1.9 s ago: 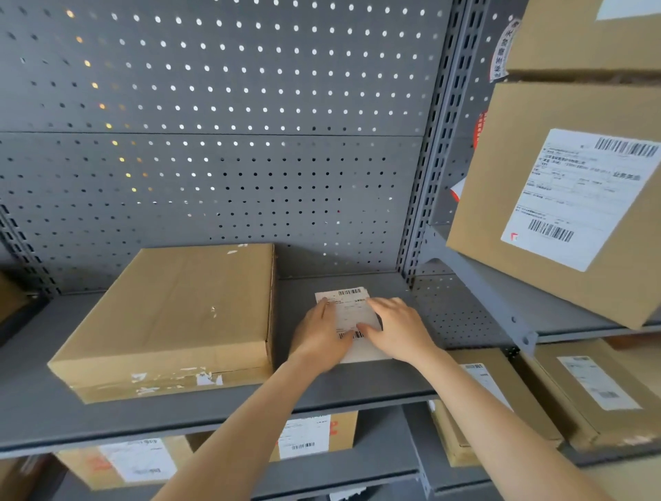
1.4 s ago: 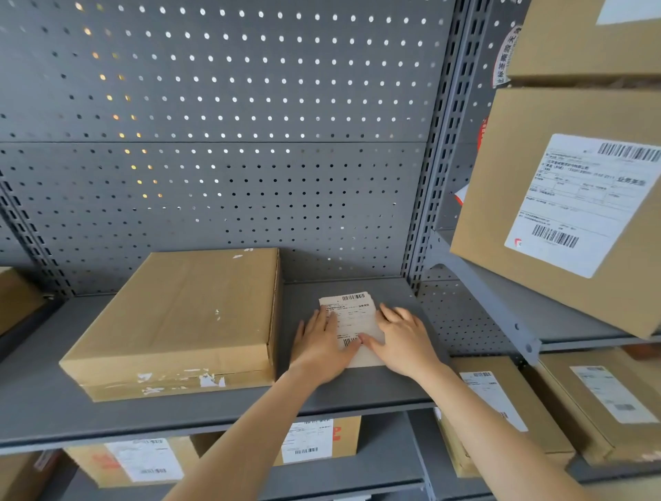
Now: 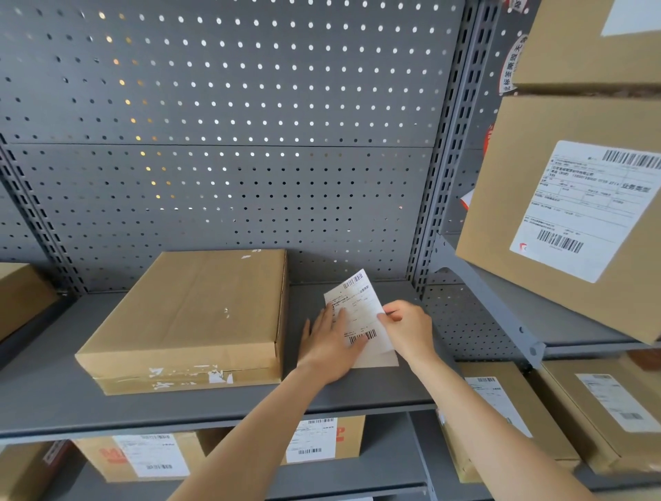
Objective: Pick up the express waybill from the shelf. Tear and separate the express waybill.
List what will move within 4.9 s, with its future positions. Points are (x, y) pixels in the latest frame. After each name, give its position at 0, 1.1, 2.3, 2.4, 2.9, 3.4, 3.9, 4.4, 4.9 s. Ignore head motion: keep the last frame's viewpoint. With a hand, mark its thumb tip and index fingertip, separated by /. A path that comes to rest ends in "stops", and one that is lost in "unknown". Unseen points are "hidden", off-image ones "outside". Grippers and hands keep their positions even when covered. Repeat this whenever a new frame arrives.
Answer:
white printed express waybill: (358, 313) (254, 218) (137, 223) (137, 222) (138, 223) (155, 247) stops
left hand: (364, 331)/(343, 303) (247, 228)/(246, 203) (166, 250)/(172, 225) (164, 250)/(173, 225) (163, 249)/(170, 224) (180, 261)/(177, 232) (206, 267)/(206, 267) (197, 266)/(201, 270) (178, 258)/(185, 266)
right hand: (382, 314)/(380, 313) (296, 227)/(298, 222) (213, 246)/(212, 251) (216, 254)/(214, 258) (210, 270)/(209, 272) (213, 271)/(208, 273) (213, 274)/(205, 275) (209, 276)/(203, 278) (222, 276)/(218, 279)

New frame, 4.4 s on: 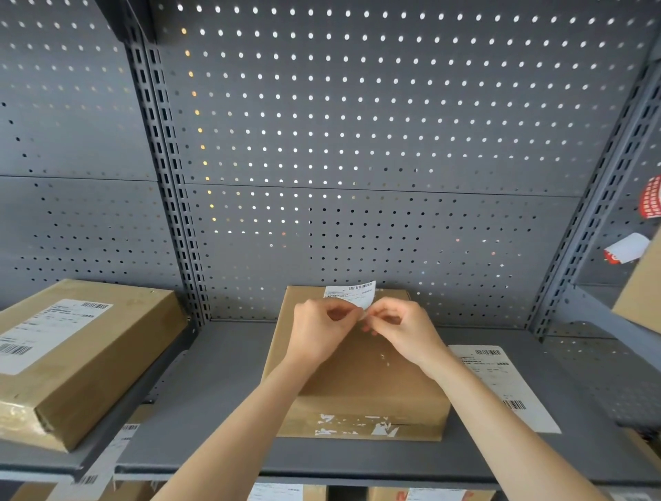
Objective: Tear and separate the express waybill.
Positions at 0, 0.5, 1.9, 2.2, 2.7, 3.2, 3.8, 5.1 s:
white printed express waybill: (353, 294) (346, 292) (336, 303) (333, 305) (328, 303) (329, 304) (318, 299) (312, 300)
translucent white backing paper: hidden (360, 315) (378, 311) (388, 314) (377, 308) (360, 306) (371, 303) (382, 302)
left hand: (358, 310)/(359, 313) (340, 301)/(342, 308) (300, 288)/(308, 292) (294, 287)/(301, 293) (292, 285)/(298, 287) (302, 282)/(308, 286) (280, 282)/(286, 285) (265, 281)/(270, 284)
right hand: (369, 320)/(364, 323) (379, 321)/(376, 324) (415, 314)/(410, 317) (428, 315)/(422, 316) (413, 311)/(406, 314) (366, 300)/(382, 311) (396, 307)/(389, 301) (419, 295)/(411, 293)

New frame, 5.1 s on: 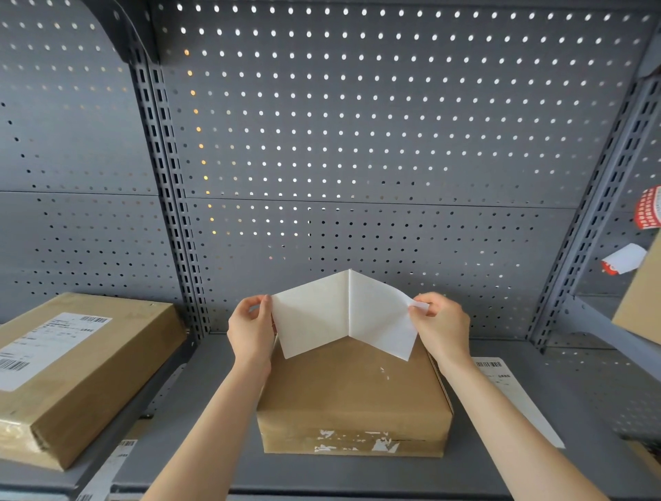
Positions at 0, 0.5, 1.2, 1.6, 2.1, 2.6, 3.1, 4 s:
white printed express waybill: (311, 313) (310, 313) (284, 310) (299, 303) (313, 303) (340, 307) (347, 315) (367, 317)
translucent white backing paper: (381, 314) (392, 312) (407, 311) (414, 306) (451, 307) (470, 340) (467, 364) (449, 355)
left hand: (264, 294)/(269, 297) (257, 299)/(262, 300) (233, 296)/(237, 297) (253, 287)/(258, 288) (274, 277)/(282, 279) (299, 280)/(307, 283) (305, 289)/(312, 294) (322, 291)/(329, 295)
right hand: (418, 308)/(410, 306) (436, 309)/(424, 306) (454, 312)/(441, 307) (458, 310)/(445, 305) (485, 311)/(478, 302) (495, 340)/(490, 328) (484, 354)/(477, 338) (475, 347)/(476, 336)

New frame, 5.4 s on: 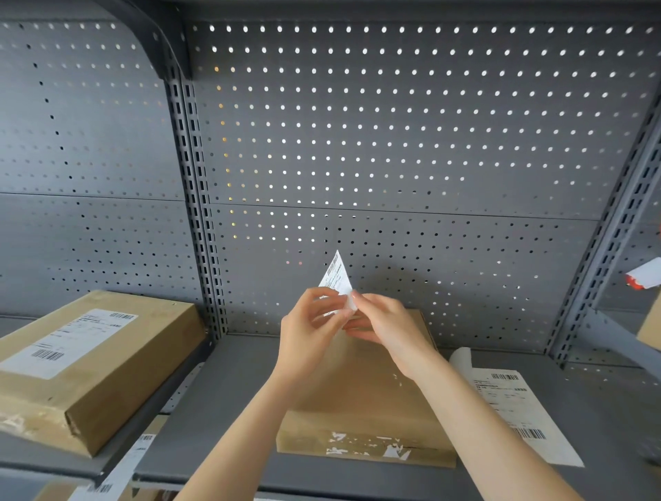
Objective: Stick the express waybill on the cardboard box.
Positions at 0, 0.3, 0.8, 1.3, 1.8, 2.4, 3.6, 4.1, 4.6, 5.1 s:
white printed express waybill: (337, 282) (340, 284) (352, 285) (363, 291) (361, 304) (366, 327) (367, 334) stops
left hand: (349, 309)/(341, 298) (366, 330)/(346, 297) (347, 308)/(323, 279) (334, 304)/(332, 301) (337, 315)/(338, 314) (350, 350)/(341, 335) (354, 369)/(342, 344) (352, 368)/(341, 339) (348, 364)/(342, 336) (344, 351)/(337, 327)
right hand: (352, 296)/(340, 310) (361, 313)/(344, 300) (376, 312)/(362, 297) (388, 324)/(376, 306) (385, 323)/(383, 313) (389, 346)/(391, 345) (386, 354)/(394, 354) (383, 356)/(391, 347) (385, 361)/(389, 335) (387, 350)/(394, 338)

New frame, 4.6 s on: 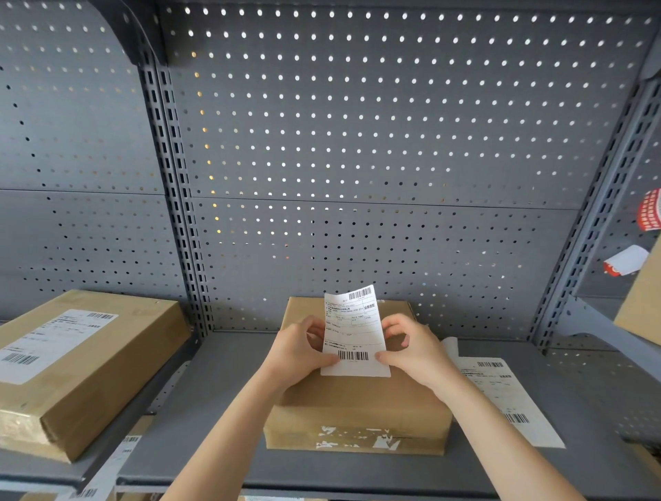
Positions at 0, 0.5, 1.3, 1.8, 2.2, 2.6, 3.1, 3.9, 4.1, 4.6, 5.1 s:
left hand: (337, 357)/(330, 330) (333, 344)/(325, 321) (333, 347)/(324, 322) (330, 335)/(324, 315) (329, 338)/(323, 317) (330, 333)/(323, 311) (330, 329)/(325, 311) (328, 316)/(324, 303) (327, 316)/(325, 304) (328, 321)/(325, 306) (328, 307)/(325, 300)
right hand: (374, 353)/(378, 327) (376, 342)/(382, 330) (372, 344)/(379, 328) (373, 336)/(379, 319) (371, 340)/(379, 323) (371, 339)/(378, 319) (369, 331)/(377, 315) (370, 320)/(377, 305) (370, 320)/(376, 307) (369, 323)/(375, 308) (368, 316)/(375, 303)

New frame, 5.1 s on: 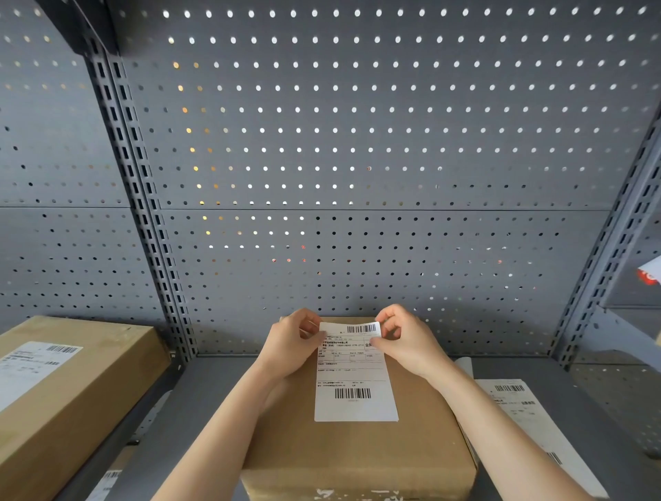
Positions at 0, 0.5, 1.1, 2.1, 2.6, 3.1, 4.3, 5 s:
right hand: (370, 339)/(377, 325) (368, 342)/(374, 330) (369, 336)/(372, 325) (370, 332)/(371, 332) (369, 331)/(372, 332) (369, 331)/(372, 333) (379, 326)/(371, 327) (370, 333)/(359, 312)

